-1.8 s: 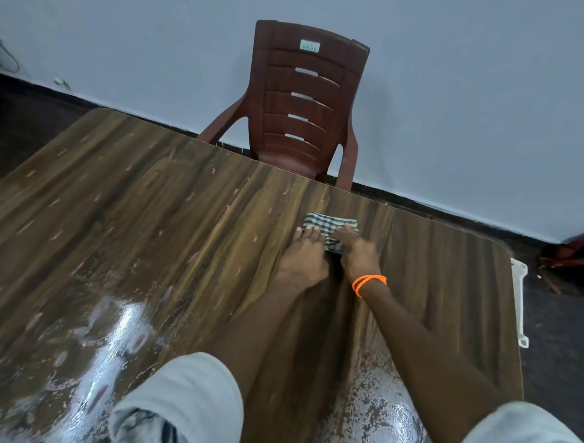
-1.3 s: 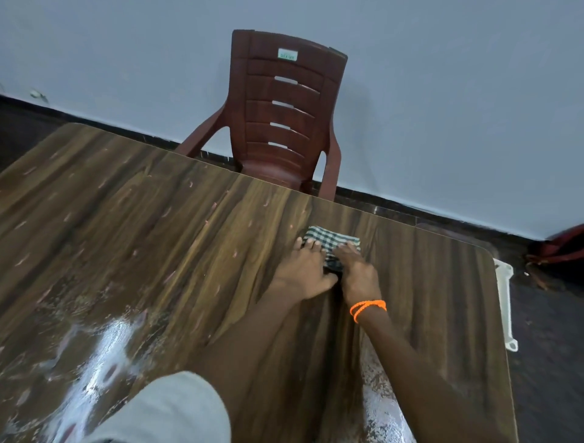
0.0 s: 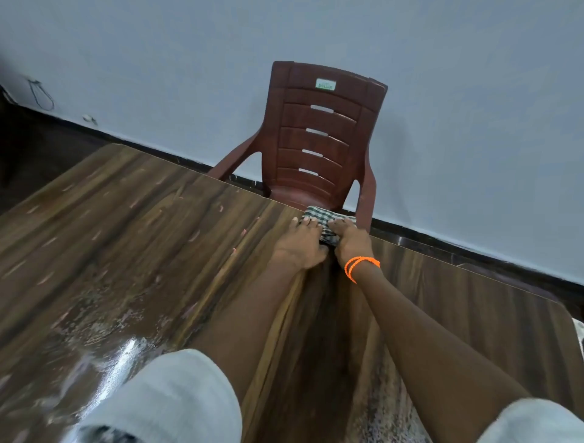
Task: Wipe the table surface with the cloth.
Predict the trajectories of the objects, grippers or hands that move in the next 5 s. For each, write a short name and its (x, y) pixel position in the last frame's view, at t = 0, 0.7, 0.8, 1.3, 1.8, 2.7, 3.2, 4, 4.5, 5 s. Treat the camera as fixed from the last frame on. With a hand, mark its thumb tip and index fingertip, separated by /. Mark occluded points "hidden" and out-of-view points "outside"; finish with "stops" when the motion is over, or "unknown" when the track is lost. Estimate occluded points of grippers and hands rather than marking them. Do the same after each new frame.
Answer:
green and white checkered cloth: (328, 223) (323, 268) (320, 258) (289, 295) (266, 304) (267, 397) (232, 377) outside outside outside
left hand: (324, 245)/(318, 224) (316, 302)/(313, 270) (311, 289)/(307, 256) (282, 343)/(278, 298) (253, 346)/(252, 306) outside/(254, 415) (221, 442)/(215, 387) outside outside outside
right hand: (344, 245)/(331, 223) (343, 301)/(327, 270) (334, 287)/(320, 263) (316, 330)/(293, 299) (289, 337)/(267, 313) (304, 439)/(273, 402) (259, 411)/(237, 382) outside outside outside

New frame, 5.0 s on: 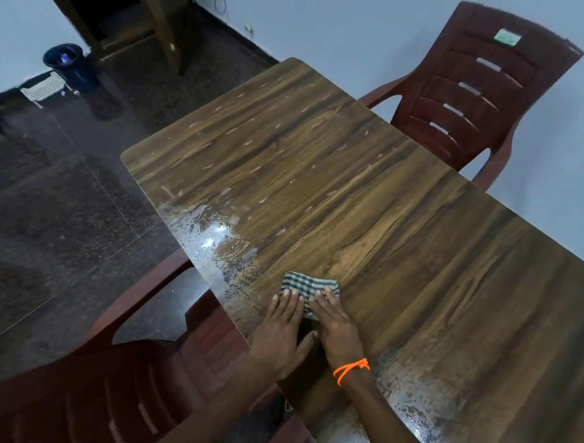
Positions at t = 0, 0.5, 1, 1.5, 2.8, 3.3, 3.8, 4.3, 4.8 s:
green and white checkered cloth: (308, 291) (272, 282) (281, 290) (247, 297) (224, 291) (209, 265) (238, 268) (232, 272) (240, 240)
left hand: (314, 329)/(301, 295) (272, 309)/(263, 284) (279, 328)/(271, 294) (242, 331)/(236, 296) (199, 306)/(219, 284) (177, 275)/(206, 258) (205, 275)/(235, 260) (196, 275)/(227, 264) (196, 244)/(232, 237)
right hand: (323, 321)/(313, 298) (280, 307)/(273, 289) (295, 313)/(285, 294) (258, 321)/(248, 305) (225, 315)/(223, 304) (199, 279)/(205, 270) (229, 287)/(235, 276) (225, 291)/(234, 277) (231, 264)/(238, 247)

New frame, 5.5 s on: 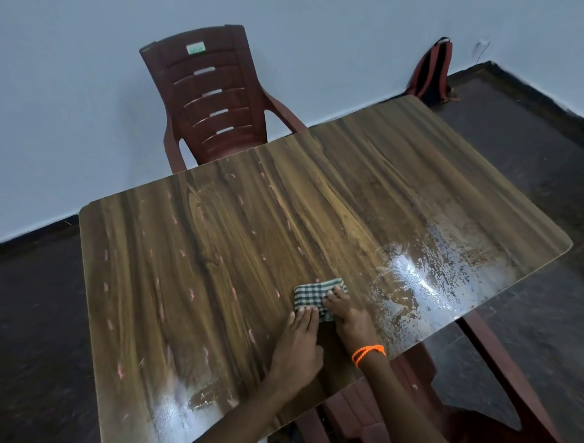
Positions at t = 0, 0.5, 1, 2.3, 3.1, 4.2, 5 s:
green and white checkered cloth: (319, 298) (328, 273) (326, 276) (285, 231) (280, 213) (269, 170) (258, 165)
left hand: (317, 344)/(313, 303) (318, 303)/(319, 273) (318, 306)/(317, 275) (277, 256)/(280, 231) (269, 239)/(276, 214) (262, 189)/(264, 168) (250, 183)/(252, 165)
right hand: (338, 315)/(324, 300) (343, 290)/(332, 271) (341, 300)/(331, 280) (301, 246)/(290, 234) (299, 229)/(287, 215) (282, 179)/(274, 173) (275, 175)/(264, 169)

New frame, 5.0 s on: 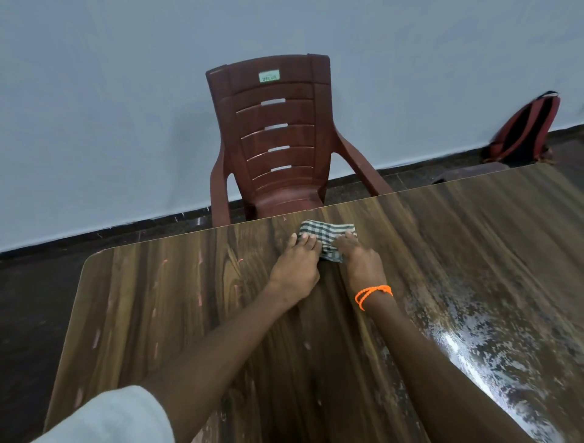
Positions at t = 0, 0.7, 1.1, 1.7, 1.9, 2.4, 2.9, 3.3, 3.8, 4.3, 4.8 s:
green and white checkered cloth: (327, 238) (296, 217) (305, 246) (297, 281) (308, 277) (311, 332) (312, 347) (340, 372) (342, 442) outside outside
left hand: (312, 263)/(318, 236) (279, 241)/(288, 215) (294, 279)/(299, 245) (285, 321)/(289, 285) (294, 312)/(300, 277) (297, 397)/(303, 345) (293, 415)/(300, 357) (321, 429)/(329, 371) outside outside outside
right hand: (347, 256)/(333, 245) (311, 228)/(301, 217) (331, 263)/(310, 246) (324, 303)/(302, 284) (333, 297)/(314, 278) (341, 360)/(320, 336) (340, 380)/(321, 355) (367, 402)/(350, 375) outside outside outside

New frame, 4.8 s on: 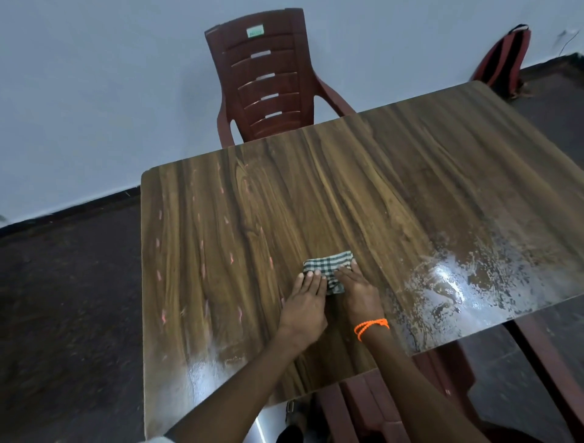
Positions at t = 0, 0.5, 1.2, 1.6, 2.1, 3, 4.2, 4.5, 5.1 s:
green and white checkered cloth: (328, 271) (349, 311) (363, 340) (330, 364) (313, 346) (295, 359) (284, 280) (280, 298) (266, 265)
left hand: (318, 310)/(321, 274) (341, 354)/(343, 318) (355, 377)/(358, 340) (318, 424)/(318, 380) (304, 401)/(301, 358) (288, 419)/(283, 373) (269, 316)/(274, 285) (265, 343)/(274, 318) (251, 300)/(258, 275)
right hand: (345, 291)/(335, 277) (374, 332)/(359, 316) (394, 365)/(375, 345) (358, 389)/(340, 372) (339, 368)/(322, 350) (324, 384)/(306, 367) (305, 299)/(294, 283) (307, 321)/(291, 303) (290, 283)/(277, 268)

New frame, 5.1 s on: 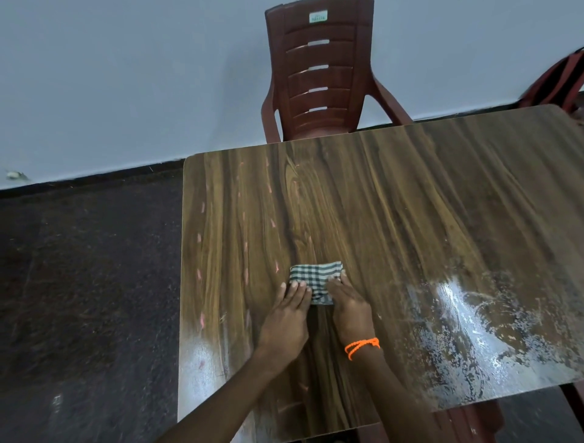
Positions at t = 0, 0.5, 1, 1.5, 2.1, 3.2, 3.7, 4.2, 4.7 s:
green and white checkered cloth: (316, 281) (329, 253) (330, 256) (308, 239) (308, 209) (321, 193) (303, 180) (309, 159) (328, 161)
left hand: (300, 319)/(305, 291) (311, 282)/(317, 257) (317, 289)/(321, 259) (297, 269)/(299, 244) (293, 226)/(300, 208) (319, 211)/(312, 197) (303, 194)/(296, 183) (306, 172)/(302, 158) (327, 175)/(318, 158)
right hand: (338, 304)/(327, 286) (347, 275)/(337, 258) (353, 279)/(341, 260) (329, 260)/(319, 243) (325, 226)/(316, 213) (340, 214)/(328, 197) (320, 197)/(310, 185) (324, 170)/(315, 162) (342, 181)/(334, 165)

